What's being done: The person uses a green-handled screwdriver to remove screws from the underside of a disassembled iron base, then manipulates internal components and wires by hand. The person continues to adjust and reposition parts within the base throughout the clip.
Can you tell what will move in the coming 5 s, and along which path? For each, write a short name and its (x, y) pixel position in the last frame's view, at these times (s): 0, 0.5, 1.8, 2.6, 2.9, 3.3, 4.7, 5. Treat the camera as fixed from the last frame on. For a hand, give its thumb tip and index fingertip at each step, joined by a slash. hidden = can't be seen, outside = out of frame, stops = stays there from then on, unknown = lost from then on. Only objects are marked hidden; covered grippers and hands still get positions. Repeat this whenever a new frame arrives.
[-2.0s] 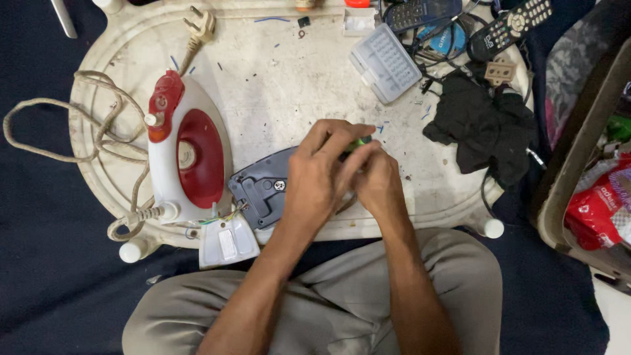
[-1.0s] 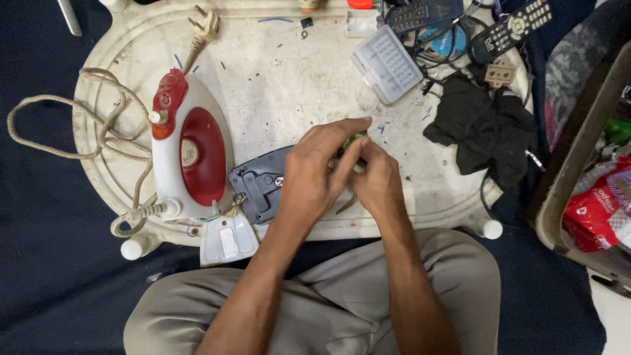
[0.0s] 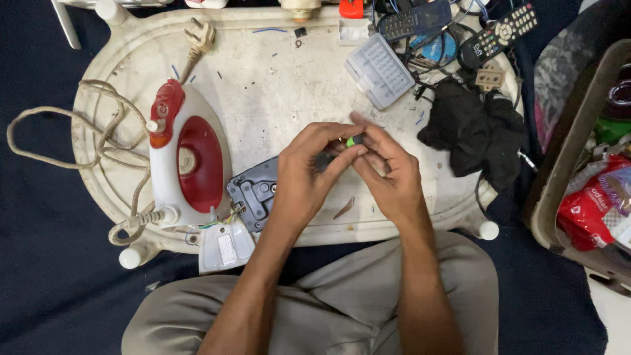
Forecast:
green-handled screwdriver: (350, 143) (353, 150) (349, 147) (353, 155) (359, 149) (348, 157) (343, 150) (343, 148)
dark grey iron base: (260, 189) (290, 185) (286, 189) (285, 189) (284, 189) (285, 190) (264, 205) (264, 205)
left hand: (358, 154)/(355, 130) (322, 201)/(316, 146) (324, 201)/(317, 149) (324, 202)/(318, 153) (323, 200)/(316, 151) (324, 201)/(317, 152) (362, 156)/(350, 140) (356, 153)/(347, 137)
right hand: (354, 158)/(358, 119) (343, 158)/(350, 141) (336, 153)/(346, 134) (340, 162)/(350, 143) (343, 156)/(349, 132) (352, 166)/(342, 142) (350, 158)/(360, 139) (355, 160)/(357, 138)

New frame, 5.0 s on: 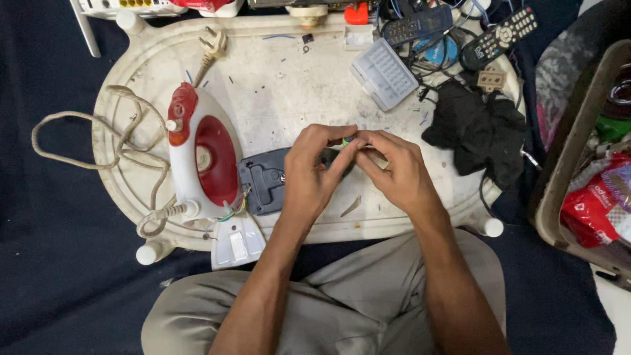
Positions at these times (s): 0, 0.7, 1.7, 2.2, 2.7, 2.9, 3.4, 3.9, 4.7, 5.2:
green-handled screwdriver: (346, 142) (364, 152) (366, 155) hidden hidden hidden hidden hidden hidden hidden
dark grey iron base: (268, 179) (268, 179) (290, 177) (290, 181) (291, 159) (305, 161) (295, 157) (294, 155) (289, 154) (298, 156)
left hand: (358, 145)/(350, 130) (380, 162)/(371, 136) (378, 160)/(376, 145) (354, 152)/(348, 142) (353, 159)/(354, 148) (347, 169)/(352, 159) (347, 166)/(349, 156) (356, 166)/(345, 157) (346, 166)/(343, 159) (349, 165)/(347, 164)
right hand: (358, 154)/(359, 133) (369, 161)/(369, 145) (353, 164)/(357, 149) (359, 163)/(361, 156) (347, 173)/(354, 153) (348, 166)/(352, 151) (346, 170)/(352, 152) (342, 171)/(351, 153) (343, 173)/(351, 153) (350, 161)/(355, 148)

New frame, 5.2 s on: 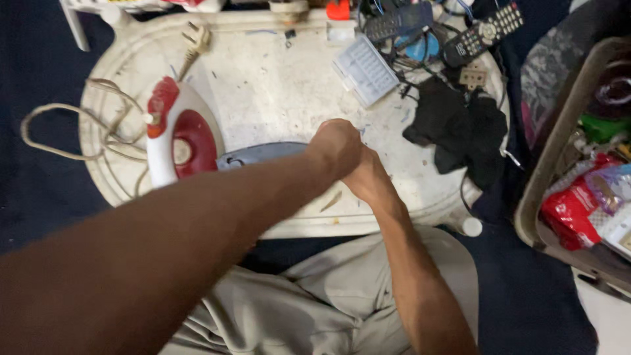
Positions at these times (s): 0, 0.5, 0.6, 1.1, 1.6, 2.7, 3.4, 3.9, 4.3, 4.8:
dark grey iron base: (266, 154) (263, 157) (274, 163) (259, 162) (259, 177) (279, 176) (271, 177) stops
left hand: (334, 165)/(333, 164) (309, 168)/(309, 169) (321, 171)/(321, 172) (351, 161)/(348, 157) (347, 147)/(344, 129) (319, 187)/(299, 134) (318, 188)/(299, 136) stops
right hand: (334, 161)/(341, 149) (321, 173)/(323, 150) (320, 159)/(323, 160) (337, 159)/(341, 155) (337, 164)/(338, 155) (323, 153)/(331, 139) (326, 154)/(332, 155) (324, 157)/(332, 158) (333, 160)/(346, 161) (332, 149)/(343, 141)

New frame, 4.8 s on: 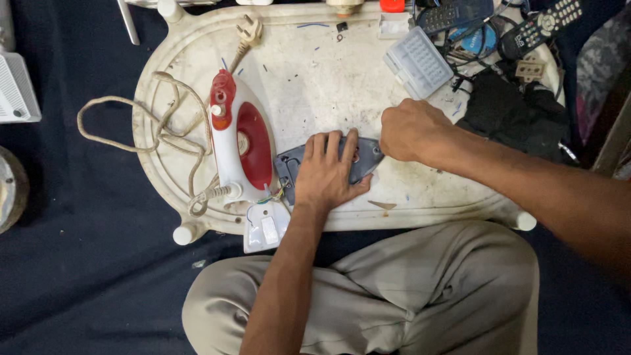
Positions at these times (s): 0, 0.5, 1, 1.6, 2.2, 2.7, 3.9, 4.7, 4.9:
right hand: (387, 141)/(397, 133) (383, 157)/(398, 156) (385, 148)/(395, 137) (379, 151)/(389, 156) (387, 149)/(397, 149) (385, 149)/(397, 151) (376, 144)/(378, 146) (386, 158)/(403, 157) (386, 158)/(402, 159)

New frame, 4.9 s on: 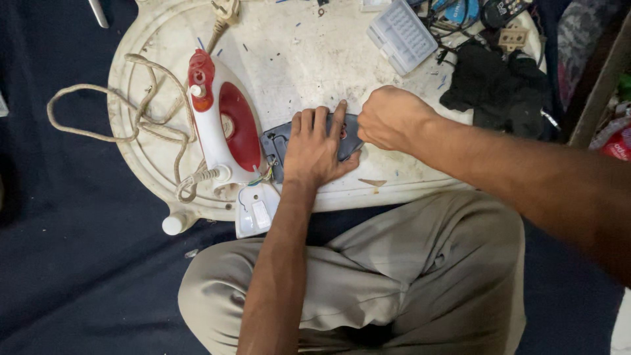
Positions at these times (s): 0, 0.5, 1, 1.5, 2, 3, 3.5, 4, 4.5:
dark grey iron base: (312, 145) (312, 146) (311, 144) (314, 143) (314, 145) (313, 145) (313, 149) (309, 148) (327, 144)
left hand: (357, 155)/(342, 102) (356, 154)/(341, 104) (356, 154)/(343, 102) (357, 152)/(344, 102) (356, 154)/(345, 101) (357, 153)/(343, 104) (356, 156)/(342, 109) (356, 159)/(339, 105) (318, 178)/(309, 112)
right hand: (378, 131)/(394, 132) (377, 125)/(378, 126) (381, 128)/(393, 128) (373, 122)/(381, 124) (384, 133)/(382, 129) (379, 130)/(393, 129) (375, 126)/(386, 126) (362, 119)/(366, 121) (377, 116)/(383, 116)

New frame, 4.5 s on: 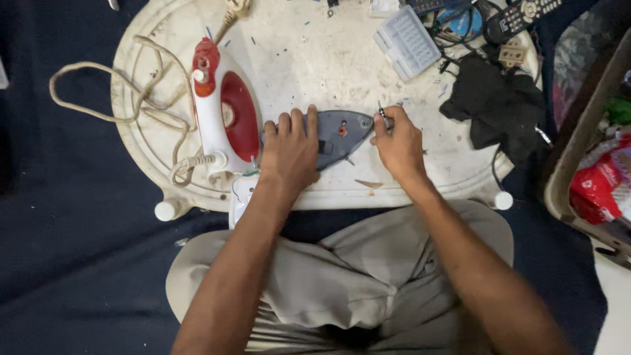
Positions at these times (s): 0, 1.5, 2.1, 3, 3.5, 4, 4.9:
green-handled screwdriver: (385, 118) (368, 162) (349, 137) stops
dark grey iron base: (323, 138) (315, 130) (326, 134) (327, 132) (329, 134) (334, 135) (337, 124)
left hand: (312, 172)/(309, 105) (355, 155)/(357, 154) (291, 137)/(291, 132) (283, 127)/(275, 131) (284, 125)/(274, 125) (285, 128)/(284, 122) (283, 119)/(281, 113)
right hand: (375, 114)/(380, 115) (365, 155)/(368, 128) (322, 177)/(337, 167) (322, 167)/(317, 169) (323, 155)/(314, 156) (323, 157)/(318, 144) (327, 151)/(323, 131)

